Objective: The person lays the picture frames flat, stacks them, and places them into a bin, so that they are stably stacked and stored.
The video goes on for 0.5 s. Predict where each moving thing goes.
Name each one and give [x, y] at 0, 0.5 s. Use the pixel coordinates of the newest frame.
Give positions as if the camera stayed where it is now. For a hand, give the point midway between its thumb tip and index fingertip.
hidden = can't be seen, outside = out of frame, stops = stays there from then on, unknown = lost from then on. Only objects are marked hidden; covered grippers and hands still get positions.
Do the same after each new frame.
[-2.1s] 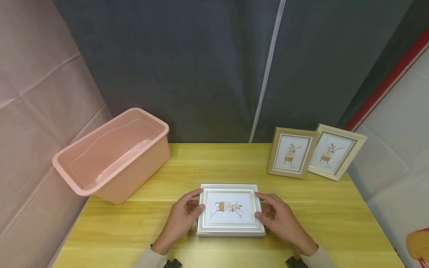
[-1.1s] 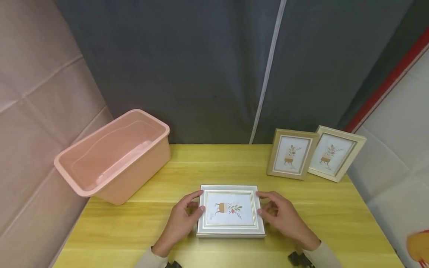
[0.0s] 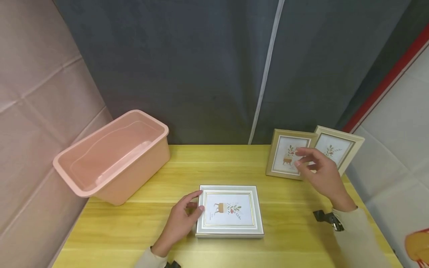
right hand: [297, 158] [308, 145]

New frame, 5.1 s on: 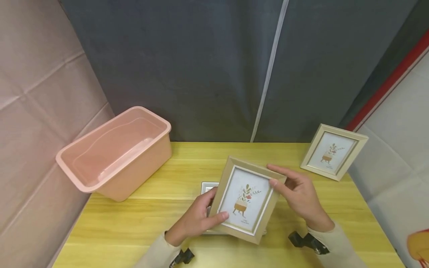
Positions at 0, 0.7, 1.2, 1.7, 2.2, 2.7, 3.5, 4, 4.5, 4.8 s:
tan wooden picture frame: [245, 199] [247, 195] [248, 192] [240, 194] [238, 201] [234, 202] [233, 204] stops
left hand: [230, 204] [217, 202] [213, 202] [211, 199] [206, 195] [203, 191] [203, 194] [202, 194] [204, 196] [204, 197]
right hand: [271, 176] [277, 178] [278, 178] [271, 187] [265, 192] [262, 197] [259, 200] [258, 202] [259, 202] [263, 198]

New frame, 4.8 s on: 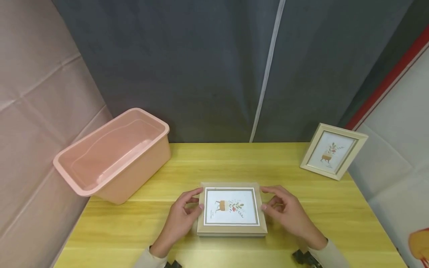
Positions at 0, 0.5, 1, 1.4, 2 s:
right hand: [262, 199] [272, 189] [293, 174] [308, 161] [328, 147]

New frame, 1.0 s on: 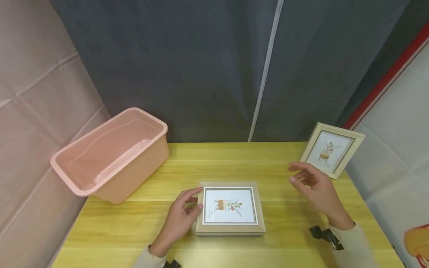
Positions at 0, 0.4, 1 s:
right hand: [291, 173] [306, 161] [326, 146]

